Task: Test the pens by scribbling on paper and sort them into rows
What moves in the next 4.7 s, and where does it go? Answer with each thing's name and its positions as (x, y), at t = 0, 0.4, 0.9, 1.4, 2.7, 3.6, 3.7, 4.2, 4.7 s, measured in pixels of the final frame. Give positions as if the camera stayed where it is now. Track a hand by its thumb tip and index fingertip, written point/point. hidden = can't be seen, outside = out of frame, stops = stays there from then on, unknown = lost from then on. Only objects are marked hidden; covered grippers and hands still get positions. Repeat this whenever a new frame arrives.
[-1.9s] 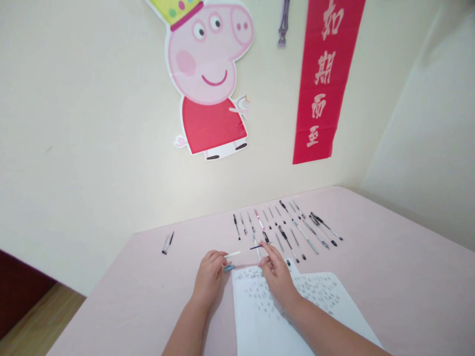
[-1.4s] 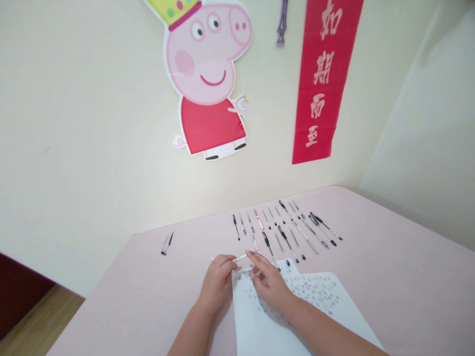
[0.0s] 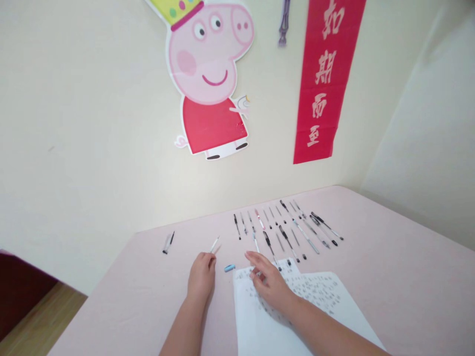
white pen: (213, 247) (224, 246) (242, 252) (247, 257) (250, 261) stops
left hand: (214, 260)/(217, 260) (226, 261)/(228, 262) (248, 270)/(245, 271) (250, 270)/(247, 277) (241, 270)/(241, 279) (242, 271)/(243, 278) stops
right hand: (254, 275)/(244, 255) (254, 276)/(243, 259) (251, 276)/(247, 274) (250, 275)/(249, 277) (258, 259)/(259, 253) (256, 263)/(256, 257) (257, 263)/(256, 257) (255, 263)/(255, 259) (257, 260)/(257, 262)

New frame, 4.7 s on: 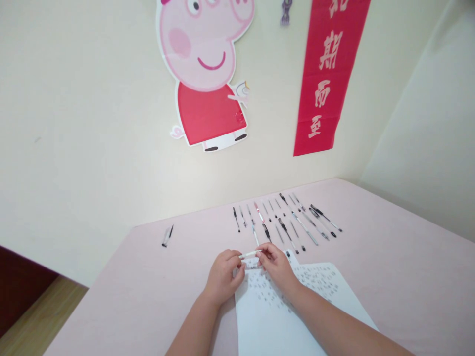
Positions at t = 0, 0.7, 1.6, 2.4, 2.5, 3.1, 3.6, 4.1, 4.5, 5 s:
white pen: (249, 254) (250, 254) (249, 255) (250, 255) (249, 255) (251, 252) (253, 256) (273, 251) (256, 269) (255, 274)
left hand: (243, 265)/(244, 270) (242, 265)/(243, 269) (243, 264)/(243, 269) (243, 264)/(244, 268) (243, 264)/(244, 267) (243, 263)/(246, 266) (254, 270)/(257, 273) (244, 271)/(248, 250) (241, 288)/(245, 255) (240, 289)/(245, 257)
right hand: (256, 252)/(257, 254) (257, 253)/(256, 254) (258, 250)/(257, 255) (256, 253)/(257, 259) (257, 252)/(259, 258) (258, 250)/(258, 248) (258, 260)/(248, 244) (259, 254)/(255, 265) (250, 288)/(245, 290) (252, 289)/(248, 293)

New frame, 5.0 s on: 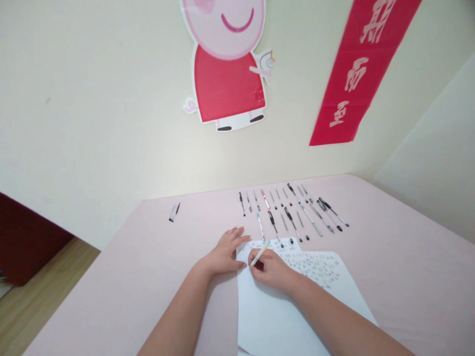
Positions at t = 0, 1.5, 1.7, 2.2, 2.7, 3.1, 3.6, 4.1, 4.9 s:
white pen: (259, 254) (260, 254) (260, 254) (260, 254) (268, 241) (270, 242) (272, 245) (273, 241) (266, 244)
blue pen cap: hidden hidden hidden hidden (233, 237) (232, 239) (232, 238) (235, 233) (243, 243)
left hand: (242, 266)/(250, 238) (243, 267)/(249, 239) (243, 267)/(249, 239) (243, 267)/(249, 239) (237, 241)/(241, 229) (232, 242)/(240, 232) (233, 239)/(238, 235) (237, 237)/(237, 230) (245, 246)/(245, 243)
right hand: (255, 267)/(250, 270) (257, 268)/(252, 270) (256, 269)/(252, 270) (258, 269)/(253, 270) (251, 256)/(254, 256) (252, 255)/(254, 253) (258, 243)/(251, 248) (262, 238)/(260, 240) (255, 245)/(254, 243)

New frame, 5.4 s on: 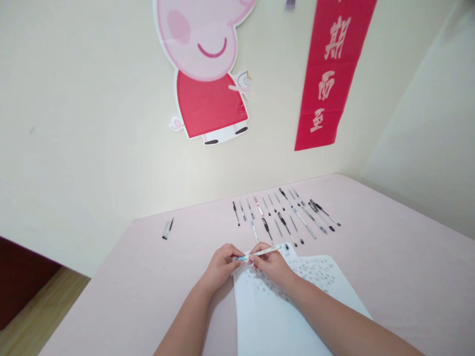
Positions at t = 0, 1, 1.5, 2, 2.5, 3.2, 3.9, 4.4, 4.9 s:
white pen: (260, 253) (253, 256) (240, 260) (246, 243) (247, 242) stops
blue pen cap: (241, 259) (234, 250) (232, 249) (244, 232) (243, 228) stops
clear pen barrel: (167, 227) (167, 227) (167, 227) (167, 227) (167, 227) (167, 227) (177, 224) (183, 222) (214, 233)
black ink refill: (171, 225) (171, 225) (171, 225) (171, 225) (171, 225) (171, 225) (171, 224) (187, 222) (217, 233)
left hand: (245, 261)/(245, 259) (234, 254)/(237, 251) (227, 252)/(234, 246) (238, 262)/(249, 252) (236, 259)/(245, 252) (234, 257)/(242, 252) (170, 232)/(169, 225) (184, 232)/(189, 225) (210, 250)/(219, 237)
right hand: (248, 257)/(252, 259) (251, 257)/(249, 254) (245, 273)/(235, 264) (247, 265)/(240, 262) (251, 261)/(244, 262) (247, 268)/(241, 273) stops

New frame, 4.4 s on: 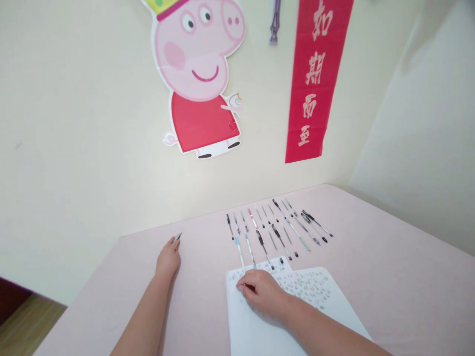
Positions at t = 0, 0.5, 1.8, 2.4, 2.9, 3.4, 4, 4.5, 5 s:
clear pen barrel: (175, 238) (207, 249) (217, 256) (217, 256) (217, 256) (217, 256) (215, 258) (212, 260) (221, 255)
black ink refill: (179, 237) (211, 249) (220, 257) (220, 257) (220, 257) (220, 257) (217, 261) (215, 265) (219, 262)
left hand: (175, 249)/(181, 241) (203, 268)/(212, 253) (203, 255)/(196, 242) (202, 258)/(201, 256) (204, 262)/(205, 262) unknown
right hand: (243, 287)/(237, 293) (243, 287)/(236, 292) (240, 279)/(230, 278) unknown

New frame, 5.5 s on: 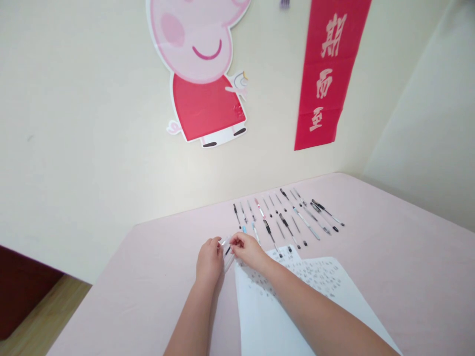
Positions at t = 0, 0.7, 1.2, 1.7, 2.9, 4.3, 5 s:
left hand: (220, 247)/(223, 240) (224, 241)/(222, 239) (225, 242)/(223, 240) (225, 246)/(224, 234) (225, 245)/(228, 243) (218, 244)/(220, 243) (202, 259)/(204, 256)
right hand: (232, 248)/(229, 245) (232, 241)/(231, 241) (230, 243)/(227, 239) (231, 243)/(227, 240) (234, 233)/(231, 236) (230, 247)/(220, 237) (231, 252)/(219, 246)

